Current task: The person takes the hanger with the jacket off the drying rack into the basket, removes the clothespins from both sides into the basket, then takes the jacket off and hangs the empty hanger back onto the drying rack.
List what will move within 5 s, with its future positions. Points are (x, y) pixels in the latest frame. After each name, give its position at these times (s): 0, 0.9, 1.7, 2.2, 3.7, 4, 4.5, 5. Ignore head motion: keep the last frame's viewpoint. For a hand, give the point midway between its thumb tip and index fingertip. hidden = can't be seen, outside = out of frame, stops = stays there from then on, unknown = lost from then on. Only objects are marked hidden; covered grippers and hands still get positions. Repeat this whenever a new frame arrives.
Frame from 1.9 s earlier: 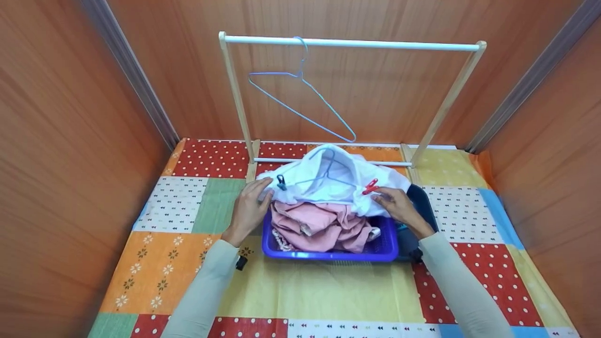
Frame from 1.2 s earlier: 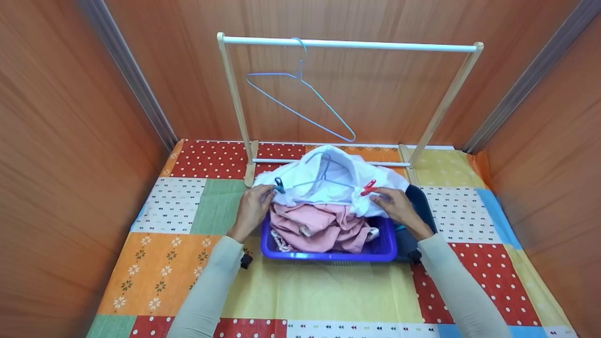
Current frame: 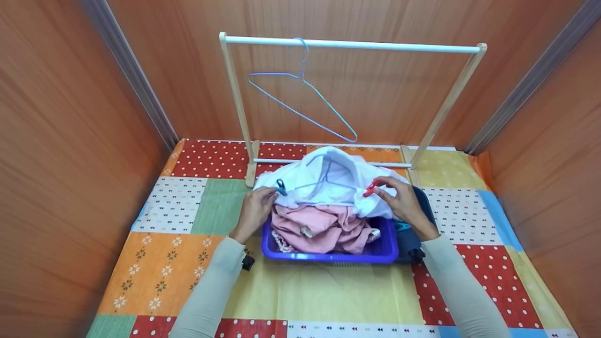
red clothespin: (370, 191) (370, 192) (377, 188) (393, 188) (415, 203) (413, 212) (412, 219) (402, 226)
right hand: (370, 186) (370, 189) (380, 184) (390, 179) (406, 201) (405, 208) (402, 217) (406, 210)

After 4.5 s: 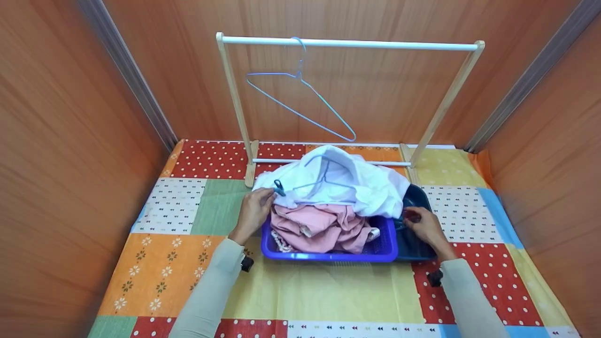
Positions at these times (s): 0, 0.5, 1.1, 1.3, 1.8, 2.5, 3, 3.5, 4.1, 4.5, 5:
red clothespin: (411, 218) (401, 225) stops
right hand: (401, 216) (405, 208) (400, 191) (392, 187) (349, 193) (307, 202) (287, 194) (273, 186) stops

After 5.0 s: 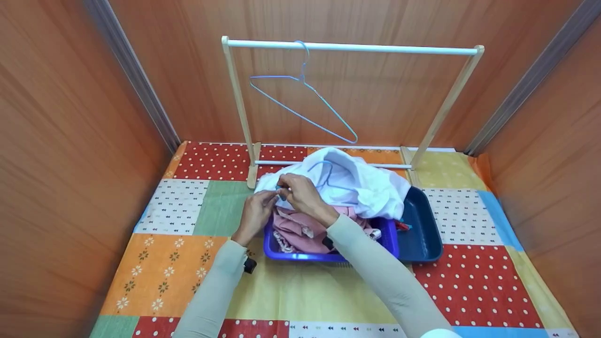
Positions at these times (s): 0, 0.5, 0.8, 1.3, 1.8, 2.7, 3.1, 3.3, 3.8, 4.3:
teal clothespin: (280, 189) (280, 188) (280, 186) (292, 186) (316, 184) (369, 177) (392, 177) (400, 180) (412, 189) (414, 202)
white hooded jacket: (332, 183) (333, 183) (333, 183) (337, 181) (331, 169) (330, 183) stops
right hand: (276, 191) (275, 187) (276, 188) (285, 190) (308, 187) (363, 178) (386, 177) (395, 179) (406, 190) (410, 201)

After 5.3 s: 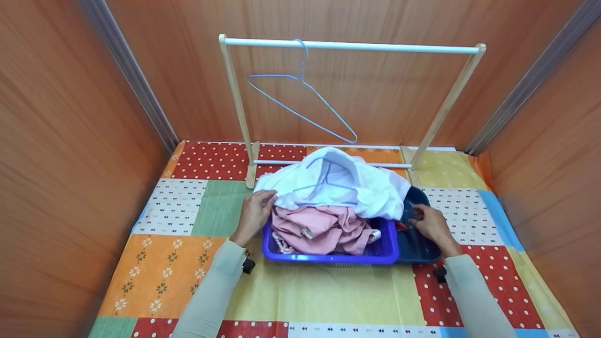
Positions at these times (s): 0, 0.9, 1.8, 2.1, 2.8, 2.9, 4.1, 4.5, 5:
right hand: (408, 213) (408, 198) (378, 188) (371, 187) (359, 190) (358, 190) (356, 194) (365, 195) (373, 196)

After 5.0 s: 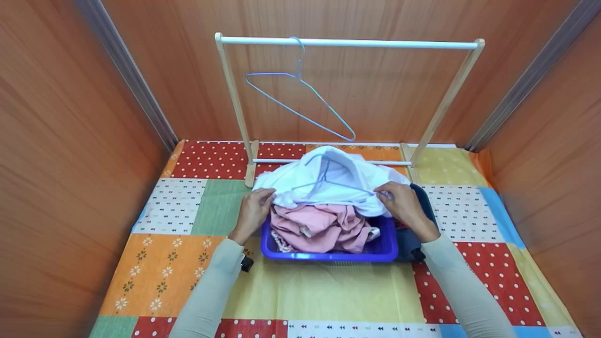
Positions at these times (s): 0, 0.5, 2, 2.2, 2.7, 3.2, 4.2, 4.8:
right hand: (372, 194) (379, 193) (391, 195) (391, 196) (392, 200) (393, 199) (380, 193) (381, 189)

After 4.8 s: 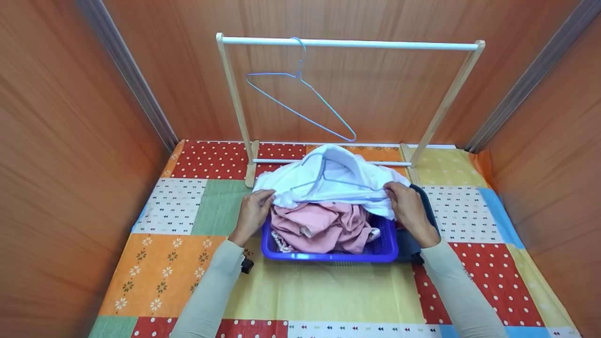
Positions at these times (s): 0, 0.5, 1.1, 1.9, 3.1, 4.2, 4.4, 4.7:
blue wire hanger: (323, 181) (321, 181) (331, 181) (350, 179) (371, 171) (398, 138) (407, 128) (416, 118)
right hand: (381, 189) (382, 185) (395, 182) (419, 179) (442, 178) (466, 166) (471, 163) (478, 159)

